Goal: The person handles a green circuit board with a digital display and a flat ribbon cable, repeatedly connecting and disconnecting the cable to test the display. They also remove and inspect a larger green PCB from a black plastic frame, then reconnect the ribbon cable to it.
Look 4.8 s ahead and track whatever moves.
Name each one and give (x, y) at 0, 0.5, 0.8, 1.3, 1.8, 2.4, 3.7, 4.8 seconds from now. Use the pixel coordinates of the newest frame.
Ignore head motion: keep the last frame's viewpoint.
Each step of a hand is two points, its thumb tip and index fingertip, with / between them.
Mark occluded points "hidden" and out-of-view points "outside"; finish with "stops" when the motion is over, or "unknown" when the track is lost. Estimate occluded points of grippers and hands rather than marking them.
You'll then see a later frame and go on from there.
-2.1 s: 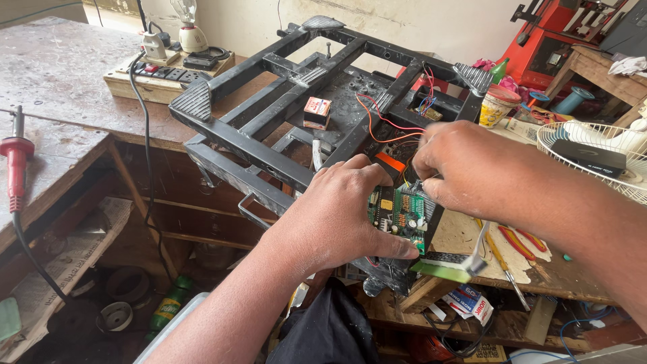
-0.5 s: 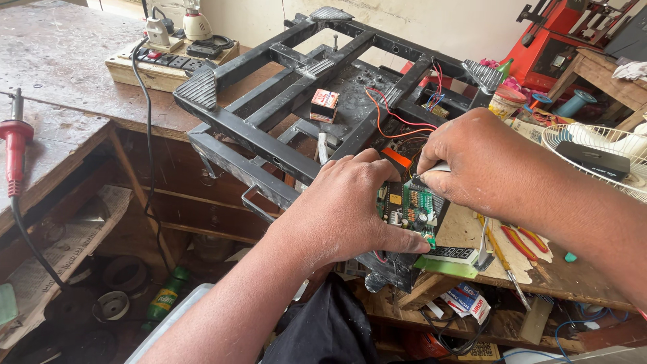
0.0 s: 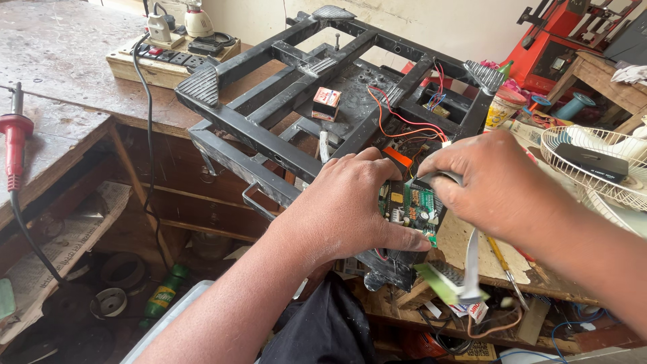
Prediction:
green digital display board: (445, 285) (453, 260) (457, 258) (457, 258) (457, 258) (457, 258) (372, 301) (521, 289)
larger green circuit board: (412, 207) (413, 209) (415, 207) (416, 206) (417, 206) (415, 207) (383, 208) (393, 210)
white flat ribbon cable: (471, 258) (486, 236) (492, 243) (493, 241) (492, 231) (491, 235) (407, 230) (448, 163)
left hand: (421, 256)/(389, 177) (421, 257)/(392, 178) (425, 256)/(394, 177) (430, 253)/(397, 177) (429, 254)/(397, 175) (426, 250)/(394, 177) (402, 256)/(380, 175) (402, 257)/(386, 165)
right hand: (441, 186)/(424, 171) (439, 177)/(426, 163) (433, 191)/(424, 171) (434, 194)/(421, 172) (432, 185)/(416, 171) (433, 184)/(415, 172) (371, 320)/(386, 287) (526, 264)/(533, 232)

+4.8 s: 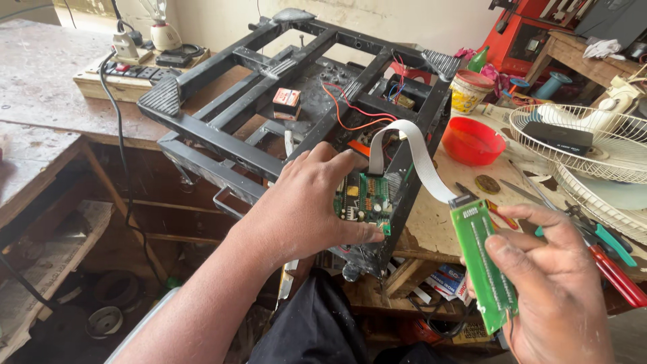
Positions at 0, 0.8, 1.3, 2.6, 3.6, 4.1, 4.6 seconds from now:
green digital display board: (485, 263) (503, 224) (509, 222) (486, 214) (479, 202) (486, 128) (370, 84)
white flat ribbon cable: (417, 150) (423, 144) (426, 151) (414, 136) (409, 230) (429, 208) (429, 191)
left hand: (377, 245)/(356, 157) (365, 229)/(355, 155) (361, 188)/(361, 168) (333, 238)/(363, 167) (335, 239)/(362, 167) (342, 240)/(367, 143) (391, 195)/(358, 114)
right hand: (497, 240)/(502, 208) (513, 203)/(506, 185) (524, 201)/(514, 186) (500, 249)/(486, 236) (501, 193)/(483, 193) (518, 112)/(492, 113) (392, 67)/(378, 90)

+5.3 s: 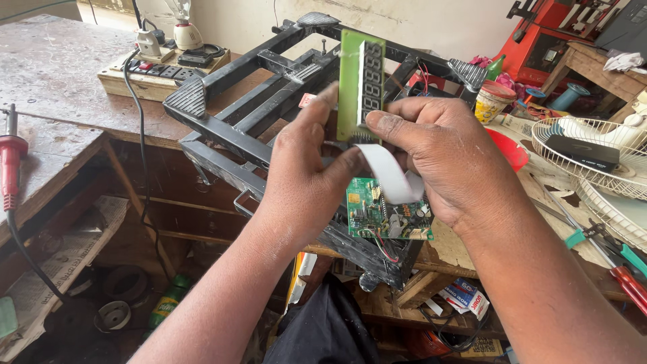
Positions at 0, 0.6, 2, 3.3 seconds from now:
green digital display board: (361, 86) (338, 98) (268, 71) (305, 78)
larger green circuit board: (389, 212) (389, 212) (369, 207) (396, 213)
white flat ribbon cable: (396, 187) (374, 206) (340, 187) (370, 194)
left hand: (361, 151)/(340, 80) (338, 128)/(329, 99) (277, 108)/(254, 78) (311, 119)/(287, 81)
right hand: (373, 115)/(364, 133) (393, 128)/(388, 115) (388, 247)/(407, 211) (414, 253)/(440, 218)

